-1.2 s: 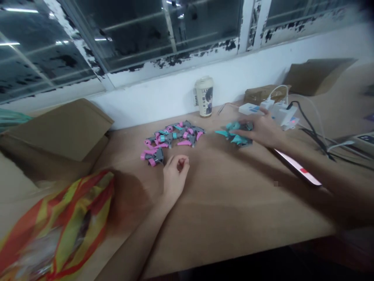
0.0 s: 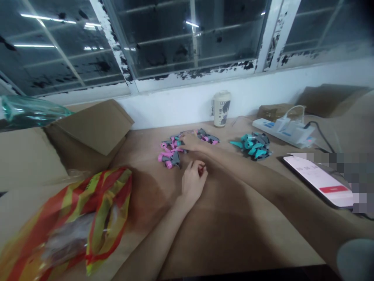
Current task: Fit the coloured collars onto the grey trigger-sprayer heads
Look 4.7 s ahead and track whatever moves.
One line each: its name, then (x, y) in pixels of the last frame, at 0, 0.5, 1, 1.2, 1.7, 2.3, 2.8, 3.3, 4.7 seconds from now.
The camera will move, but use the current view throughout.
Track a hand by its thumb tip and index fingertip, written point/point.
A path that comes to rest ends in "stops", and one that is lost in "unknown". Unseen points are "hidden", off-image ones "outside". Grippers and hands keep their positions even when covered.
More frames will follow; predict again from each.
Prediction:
teal and grey trigger sprayer: (180, 143) (212, 151) (229, 175) (231, 176) (233, 175) (235, 176) (237, 176) (240, 171) (238, 173)
left hand: (204, 169)/(206, 166) (203, 161)/(203, 161) (228, 182)/(225, 176) (229, 183)/(228, 176) (229, 182)/(229, 175) (228, 182)/(230, 175) (225, 181)/(227, 183) (216, 172)/(218, 175) (228, 180)/(229, 180)
right hand: (178, 146)/(181, 142) (208, 158)/(206, 149) (227, 185)/(223, 177) (229, 186)/(224, 179) (229, 184)/(227, 180) (230, 183)/(229, 179) (231, 181)/(232, 179) (230, 180)/(234, 174) (232, 185)/(231, 176)

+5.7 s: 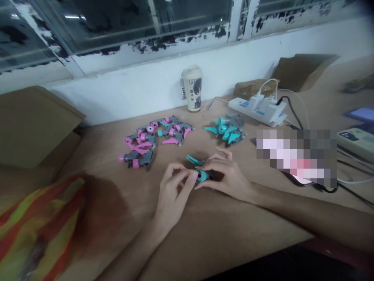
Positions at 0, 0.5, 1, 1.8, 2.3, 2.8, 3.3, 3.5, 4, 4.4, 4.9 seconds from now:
teal and grey trigger sprayer: (203, 171) (203, 162) (222, 125) stops
teal and grey trigger sprayer: (164, 130) (164, 130) (164, 130) (162, 131) (190, 157) (198, 172) (200, 173) (200, 173) stops
small white gasket disc: (198, 176) (198, 166) hidden hidden hidden hidden hidden hidden hidden hidden hidden
left hand: (192, 175)/(197, 179) (186, 173)/(194, 177) (181, 172)/(184, 169) (179, 171)/(183, 171) (177, 165)/(179, 163) (194, 180)/(191, 174) (196, 179)/(193, 175) (198, 179)/(196, 174) (198, 181)/(197, 173) (199, 180)/(198, 174) (200, 180)/(200, 170)
right hand: (197, 187)/(200, 174) (200, 174)/(199, 161) (208, 115)/(211, 110) (155, 137)/(157, 132) (186, 168)/(180, 155) (194, 186)/(190, 173) (195, 188)/(192, 180) (196, 188)/(193, 182) (197, 190)/(193, 178) (198, 190)/(196, 184) (198, 186)/(198, 179)

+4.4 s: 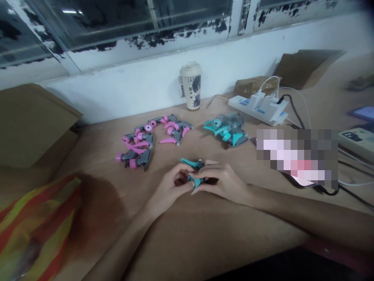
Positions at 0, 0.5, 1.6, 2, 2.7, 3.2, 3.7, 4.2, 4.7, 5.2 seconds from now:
left hand: (196, 182)/(196, 175) (197, 181)/(197, 171) (191, 179)/(194, 175) (191, 181)/(198, 176) (190, 177)/(197, 176) (185, 181)/(199, 177) (186, 178)/(196, 174) (190, 176)/(197, 176) (188, 177)/(193, 176) (191, 182)/(192, 181)
right hand: (195, 192)/(193, 185) (195, 188)/(195, 181) (196, 182)/(196, 172) (196, 183)/(196, 173) (194, 184)/(195, 171) (195, 186)/(195, 173) (195, 185)/(194, 171) (195, 185)/(195, 174) (195, 187)/(193, 174) (194, 190)/(192, 175)

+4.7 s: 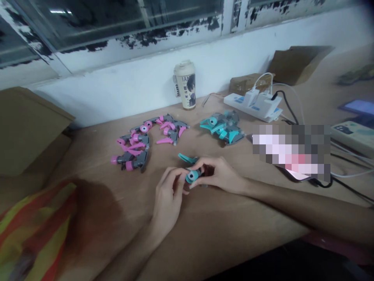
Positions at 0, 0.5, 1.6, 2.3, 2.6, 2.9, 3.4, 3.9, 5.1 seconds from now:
teal and grey trigger sprayer: (196, 171) (198, 171) (197, 173) (194, 170) (195, 170) (194, 171) (194, 170) (194, 170) (197, 162)
left hand: (185, 177)/(190, 176) (189, 182)/(190, 181) (185, 179)/(189, 181) (184, 183)/(194, 179) (188, 182)/(192, 178) (187, 181)/(187, 178) (186, 181)/(187, 181) (189, 181)/(192, 184) (190, 181)/(193, 170)
right hand: (192, 187)/(191, 173) (192, 190)/(189, 175) (192, 191)/(186, 174) (193, 185)/(187, 170) (194, 183)/(187, 169) (193, 186)/(186, 173) (193, 185)/(186, 174) (193, 183)/(187, 172) (196, 173)/(189, 161)

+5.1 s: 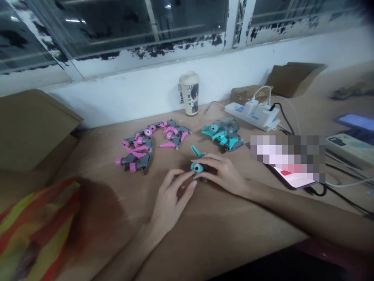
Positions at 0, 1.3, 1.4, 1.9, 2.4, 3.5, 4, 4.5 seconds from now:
teal and grey trigger sprayer: (200, 165) (194, 138) (192, 139) (196, 139) (196, 139) (196, 135) (199, 133) (199, 133)
pink and grey trigger sprayer: (173, 140) (173, 140) (173, 140) (173, 140) (173, 140) (173, 140) (171, 146) (188, 164)
left hand: (192, 184)/(195, 174) (177, 177)/(179, 170) (177, 178)/(179, 170) (179, 176)/(180, 170) (180, 175)/(180, 170) (179, 178)/(183, 177) (179, 178)/(182, 177) (171, 169)/(169, 160)
right hand: (198, 176)/(191, 164) (192, 138)/(195, 130) (188, 139)/(191, 130) (208, 135)/(215, 122) (210, 137)/(216, 127) (185, 132)/(194, 132) (163, 156)/(164, 148) (187, 155)/(178, 162)

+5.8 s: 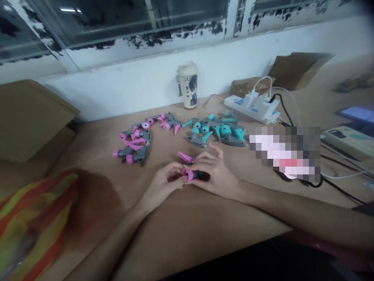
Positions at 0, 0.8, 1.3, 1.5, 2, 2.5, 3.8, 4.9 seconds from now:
pink and grey trigger sprayer: (192, 169) (191, 171) (191, 169) (192, 170) (193, 162) (189, 167) (190, 166) (213, 120)
small white gasket disc: hidden hidden hidden hidden (176, 165) (188, 173) hidden hidden
left hand: (188, 176)/(187, 173) (190, 179)/(186, 177) (186, 178)/(184, 174) (184, 178)/(186, 179) (173, 168)/(175, 170) (184, 174)/(181, 180) (186, 176)/(189, 176) (176, 170)/(178, 166)
right hand: (189, 181)/(185, 173) (188, 185)/(184, 176) (190, 180)/(188, 172) (191, 179)/(188, 172) (191, 176)/(190, 165) (189, 181)/(188, 169) (190, 177)/(188, 171) (211, 127)/(212, 121)

